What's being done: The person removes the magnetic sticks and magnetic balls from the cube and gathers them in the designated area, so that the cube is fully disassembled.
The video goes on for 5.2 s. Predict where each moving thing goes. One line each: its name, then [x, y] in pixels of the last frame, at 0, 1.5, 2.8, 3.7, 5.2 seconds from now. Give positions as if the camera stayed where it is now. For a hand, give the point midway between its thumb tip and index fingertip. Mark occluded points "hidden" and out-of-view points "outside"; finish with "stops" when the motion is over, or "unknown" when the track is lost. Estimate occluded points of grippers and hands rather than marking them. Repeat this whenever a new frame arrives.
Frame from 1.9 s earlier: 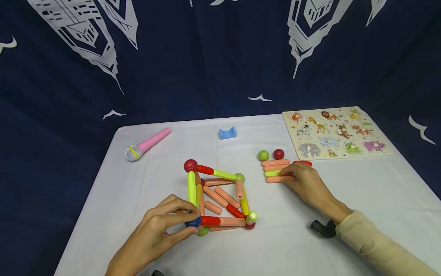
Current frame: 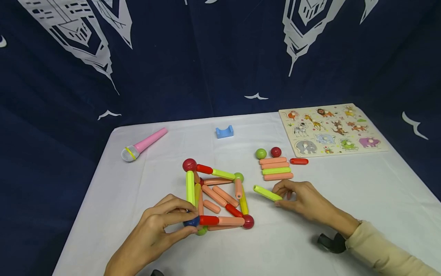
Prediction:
long lime magnetic stick: [268, 194] [281, 184] stops
long peach magnetic stick: [238, 188] [238, 188] [239, 188] [239, 184] [287, 190]
right hand: [278, 200] [282, 180] [242, 185] [241, 184] [298, 192]

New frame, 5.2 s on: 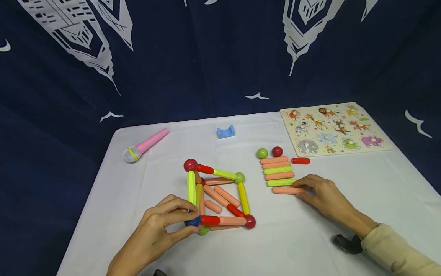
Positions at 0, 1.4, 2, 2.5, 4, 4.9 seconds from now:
dark blue magnetic ball: [193, 219] [192, 219] [201, 227] [237, 229] [254, 218] [253, 217]
short red magnetic stick: [210, 220] [210, 220] [219, 224] [242, 215] [249, 205] [249, 205]
long lime magnetic stick: [192, 189] [192, 189] [193, 199] [209, 217] [241, 222] [239, 219]
long peach magnetic stick: [233, 221] [233, 221] [239, 219] [247, 200] [244, 190] [244, 190]
left hand: [203, 227] [199, 180] [197, 188] [198, 215] [249, 228] [249, 225]
right hand: [300, 192] [260, 221] [260, 216] [258, 191] [255, 221] [250, 219]

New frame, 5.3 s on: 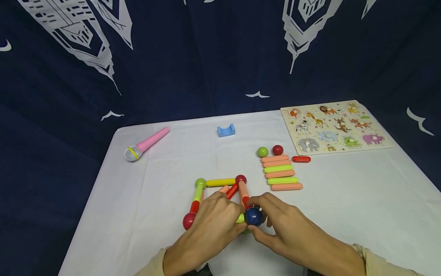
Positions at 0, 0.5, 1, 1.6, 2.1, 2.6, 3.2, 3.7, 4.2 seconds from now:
dark blue magnetic ball: [254, 216] [253, 214] [253, 213] [272, 190] [288, 141] [283, 140] stops
right hand: [252, 219] [252, 216] [251, 213] [273, 190] [291, 141] [285, 139] [286, 135] [248, 217] [262, 202]

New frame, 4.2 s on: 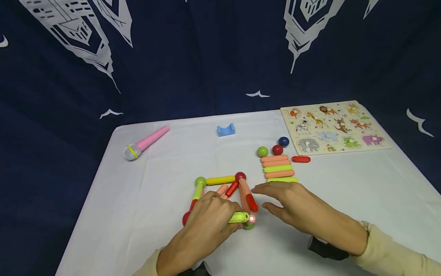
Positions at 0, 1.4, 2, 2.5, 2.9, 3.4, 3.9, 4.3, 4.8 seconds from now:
short red magnetic stick: [252, 203] [291, 176] [311, 167] stops
long lime magnetic stick: [236, 218] [236, 218] [236, 218] [237, 218] [236, 218] [225, 218] [225, 218] [222, 219] [220, 218]
left hand: [246, 225] [245, 226] [246, 228] [245, 228] [243, 227] [222, 220] [206, 222] stops
right hand: [263, 203] [297, 179] [317, 168] [315, 167] [312, 162] [298, 169] [260, 194] [226, 223] [228, 222]

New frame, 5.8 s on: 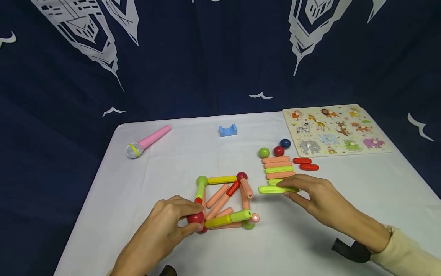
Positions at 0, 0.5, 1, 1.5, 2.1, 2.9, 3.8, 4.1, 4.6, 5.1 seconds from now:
long lime magnetic stick: [278, 189] [288, 196] [288, 195] hidden hidden [289, 194] stops
long peach magnetic stick: [247, 188] [247, 188] [247, 188] [248, 188] [248, 184] [289, 206] [293, 202] stops
long peach magnetic stick: [255, 219] [255, 219] [255, 219] [255, 219] [255, 219] [255, 219] [255, 219] [255, 220] [258, 214] [274, 212]
right hand: [286, 193] [296, 197] [293, 195] [252, 184] [247, 186] [301, 205] [280, 214] [255, 224] [256, 223] [280, 217]

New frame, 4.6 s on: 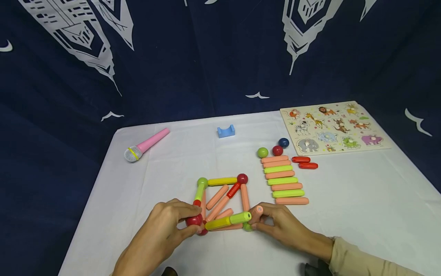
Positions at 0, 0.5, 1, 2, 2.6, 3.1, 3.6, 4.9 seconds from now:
long peach magnetic stick: [257, 214] [273, 212] [292, 211] [293, 206] stops
short lime magnetic stick: [240, 219] [240, 219] [240, 219] [240, 219] [240, 220] [241, 219] [273, 197] [309, 175]
right hand: [255, 224] [279, 216] [307, 213] [306, 206] [245, 215] [237, 224] [272, 199] [315, 175]

